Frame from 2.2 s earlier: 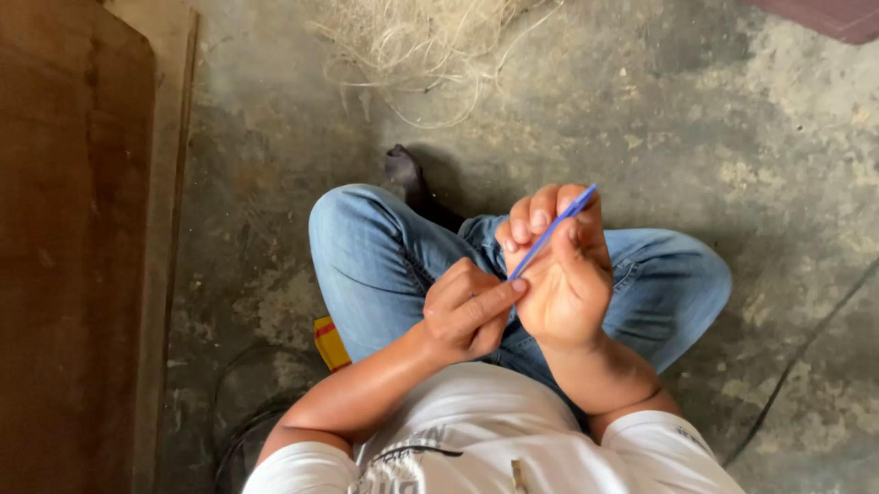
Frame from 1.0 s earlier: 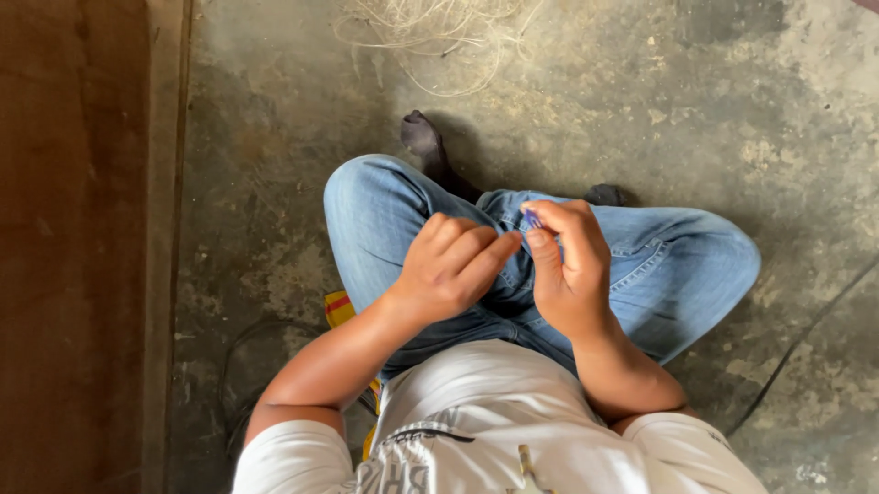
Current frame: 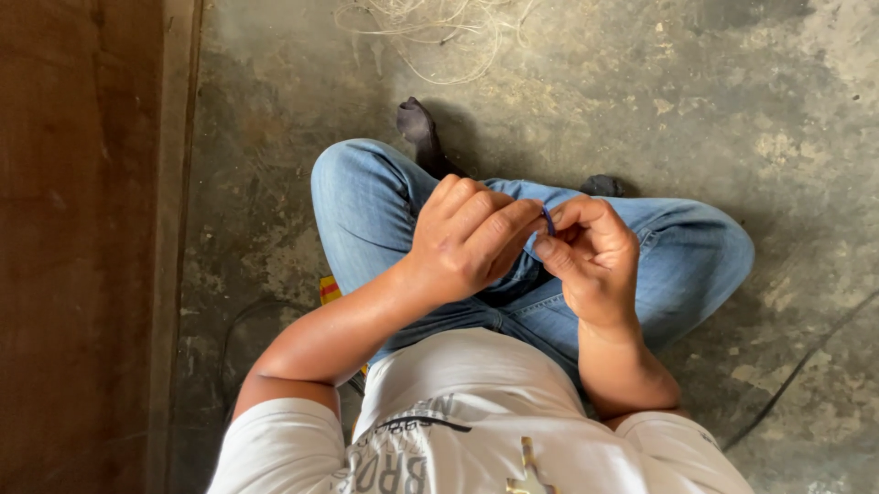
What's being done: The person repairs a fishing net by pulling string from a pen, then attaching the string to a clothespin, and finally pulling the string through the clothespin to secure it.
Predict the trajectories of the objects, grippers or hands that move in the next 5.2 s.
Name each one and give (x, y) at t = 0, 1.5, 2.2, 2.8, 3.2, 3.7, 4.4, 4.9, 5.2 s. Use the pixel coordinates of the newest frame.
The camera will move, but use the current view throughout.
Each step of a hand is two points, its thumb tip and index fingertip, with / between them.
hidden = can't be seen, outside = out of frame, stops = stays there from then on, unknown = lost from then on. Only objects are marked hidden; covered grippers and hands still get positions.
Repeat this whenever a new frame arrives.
blue plastic netting needle: (548, 222) (533, 201) (523, 208) (596, 186) (577, 207) (561, 209) (546, 201) (617, 176) (618, 188)
left hand: (534, 218)/(536, 207) (510, 208)/(517, 199) (504, 211)/(504, 205) (526, 260)/(542, 264) (511, 222)/(518, 218) (529, 212)/(538, 196) (535, 201)/(532, 188) (543, 271)/(560, 271) (527, 247)/(538, 242)
right hand: (541, 232)/(559, 226) (542, 214)/(541, 191) (521, 225)/(530, 214) (615, 176)/(612, 160) (596, 183)/(586, 176) (577, 195)/(560, 185) (542, 219)/(559, 206) (637, 166)/(640, 145) (642, 176)/(635, 160)

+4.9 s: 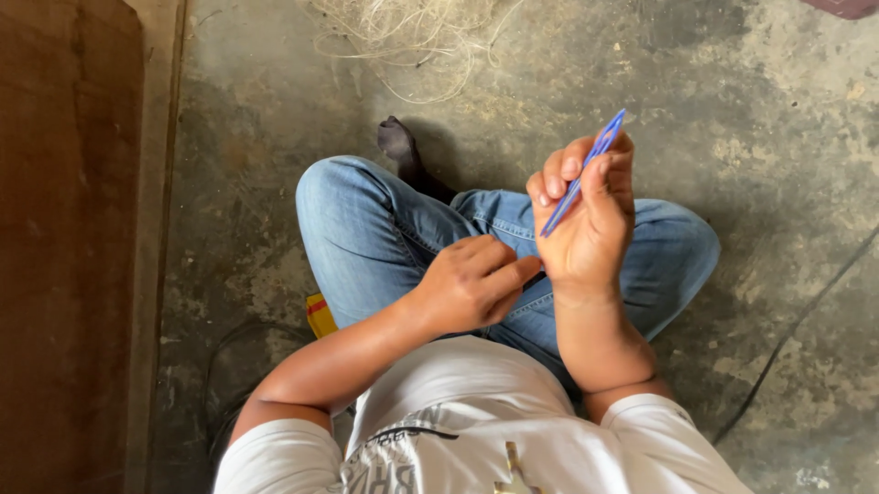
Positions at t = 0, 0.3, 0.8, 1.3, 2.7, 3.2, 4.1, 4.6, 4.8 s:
blue plastic netting needle: (584, 173) (585, 182) (530, 192) (525, 196) (530, 201) (516, 184) (568, 166) (518, 181) (517, 192)
left hand: (522, 266)/(538, 265) (506, 245)/(516, 240) (513, 192)/(516, 184) (518, 191)/(513, 180) (509, 185)/(518, 176) (499, 182)/(504, 173) (510, 246)/(521, 245) (493, 182)/(499, 169) (501, 177)/(505, 169)
right hand: (600, 162)/(602, 144) (605, 170)/(598, 156) (542, 204)/(533, 187) (518, 210)/(532, 202) (539, 183)/(526, 166) (506, 203)/(526, 183) (584, 155)/(582, 122) (530, 183)/(517, 160) (532, 188)/(527, 174)

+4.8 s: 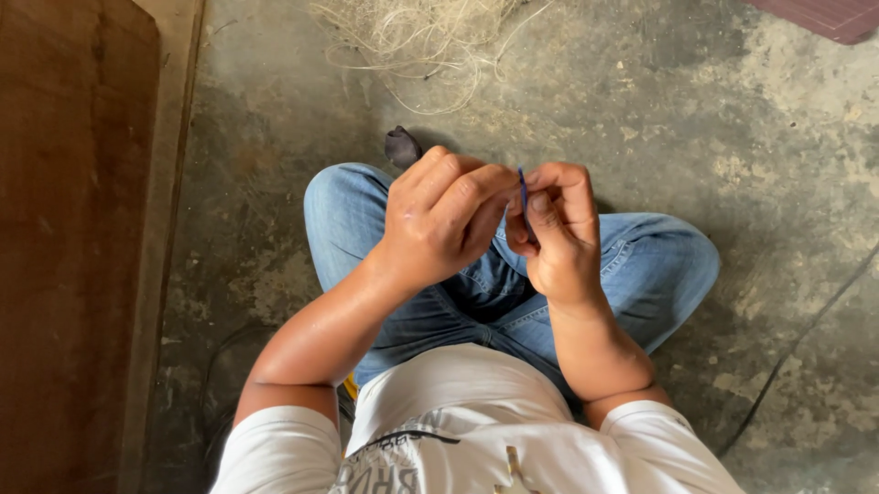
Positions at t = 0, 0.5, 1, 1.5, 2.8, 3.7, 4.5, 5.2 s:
blue plastic netting needle: (523, 199) (517, 183) (556, 172) (527, 197) (462, 182) (402, 154) (383, 155) (292, 265)
translucent fishing net with white cord: (418, 33) (418, 33) (418, 33) (418, 33) (418, 33) (418, 33) outside outside
left hand: (509, 182)/(514, 174) (505, 171)/(503, 171) (486, 192)/(484, 196) (494, 187)/(517, 163) (478, 189)/(496, 184) (397, 133)/(416, 150) (403, 154)/(413, 150) (284, 254)/(291, 252)
right hand: (538, 195)/(533, 181) (513, 204)/(520, 189) (553, 184)/(557, 172) (529, 208)/(520, 195) (473, 209)/(464, 220) (467, 196)/(458, 212) (555, 51)/(538, 62) (770, 173)/(773, 154)

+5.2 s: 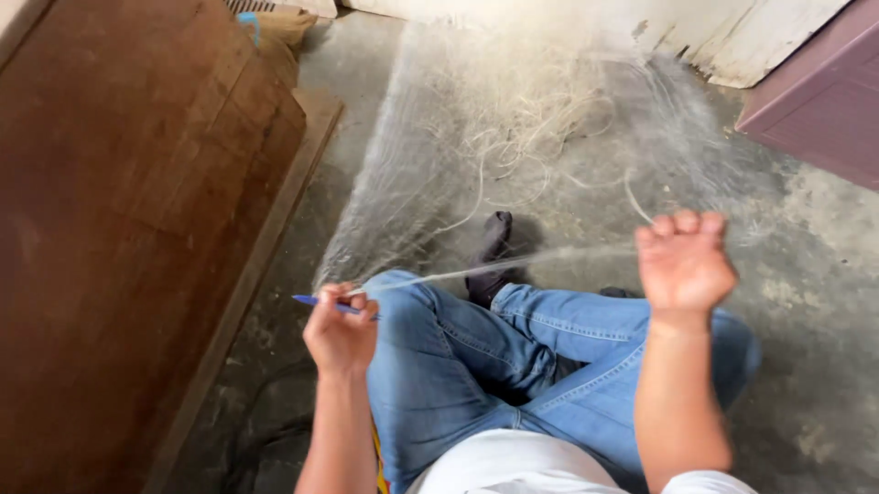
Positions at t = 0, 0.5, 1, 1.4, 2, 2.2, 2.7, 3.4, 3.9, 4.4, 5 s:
blue plastic netting needle: (334, 306) (172, 316) (263, 316) (43, 384) (283, 306) (313, 287) (504, 264) (596, 307) (543, 239) (389, 152) (351, 311)
translucent fishing net with white cord: (508, 130) (457, 138) (514, 122) (446, 130) (513, 127) (511, 108) (497, 76) (506, 81) (550, 63) (560, 79) (511, 124)
left hand: (329, 295)/(334, 294) (146, 296)/(162, 297) (281, 310)/(283, 305) outside/(30, 374) (293, 284)/(287, 289) (337, 282)/(328, 288) (534, 271)/(531, 270) (606, 312)/(620, 294) (560, 240)/(575, 243) (389, 129)/(392, 119) (357, 287)/(365, 283)
right hand: (713, 244)/(712, 230) (804, 275)/(824, 269) (859, 195)/(865, 203) (773, 225)/(787, 223) (826, 209)/(823, 210) (829, 179)/(823, 176) (510, 269)/(503, 269) (565, 138)/(543, 126) outside unknown

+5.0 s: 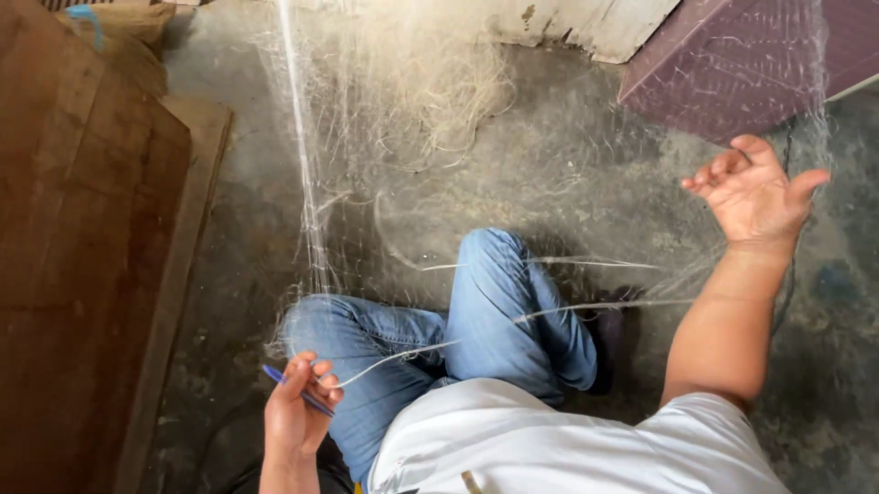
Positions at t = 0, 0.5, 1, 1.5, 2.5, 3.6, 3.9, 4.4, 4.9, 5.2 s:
blue plastic netting needle: (298, 390) (245, 418) (107, 476) (147, 460) (234, 456) outside outside (231, 432) (232, 378) (189, 324)
translucent fishing net with white cord: (460, 151) (438, 160) (383, 161) (382, 170) (331, 173) (248, 207) (257, 181) (388, 164) (418, 184) (460, 186)
left hand: (302, 361)/(311, 355) (233, 390)/(243, 383) (77, 445)/(90, 442) (129, 434)/(136, 427) (231, 438)/(243, 435) outside outside (230, 413)/(238, 406) (229, 353)/(239, 347) (207, 301)/(217, 291)
right hand: (828, 175)/(739, 140) (817, 137)/(810, 107) (758, 151)/(835, 123) (780, 149)/(776, 131) (577, 259)/(575, 256) (420, 202)/(414, 202) (436, 158)/(439, 140) (694, 230)/(675, 201) (733, 347)/(580, 292) (684, 374)/(554, 292)

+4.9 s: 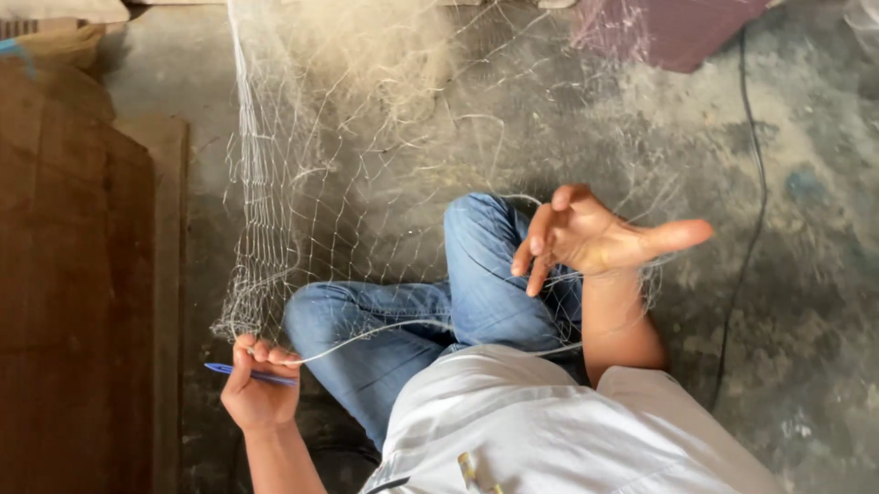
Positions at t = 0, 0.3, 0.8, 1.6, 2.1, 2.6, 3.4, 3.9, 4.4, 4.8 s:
blue plastic netting needle: (250, 373) (197, 325) (485, 245) (501, 188) (488, 204) (513, 238) (500, 251) (604, 449) (605, 424) (605, 424)
translucent fishing net with white cord: (391, 144) (431, 130) (474, 97) (505, 92) (499, 97) (520, 114) (521, 134) (516, 134) (498, 132) (506, 117)
left hand: (242, 351)/(250, 343) (210, 301)/(218, 290) (534, 224)/(534, 222) (560, 184)/(559, 172) (550, 199)/(548, 189) (561, 219)/(558, 218) (532, 227)/(535, 238) (602, 410)/(610, 380) (496, 351)/(548, 337) (428, 299)/(409, 284)
right hand: (707, 229)/(561, 206) (667, 261)/(538, 216) (652, 265)/(532, 226) (675, 217)/(605, 205) (682, 209)/(608, 193) (683, 217)/(615, 212) (675, 213)/(599, 206) (688, 204)/(615, 205) (706, 182)/(635, 179) (732, 154)/(666, 157)

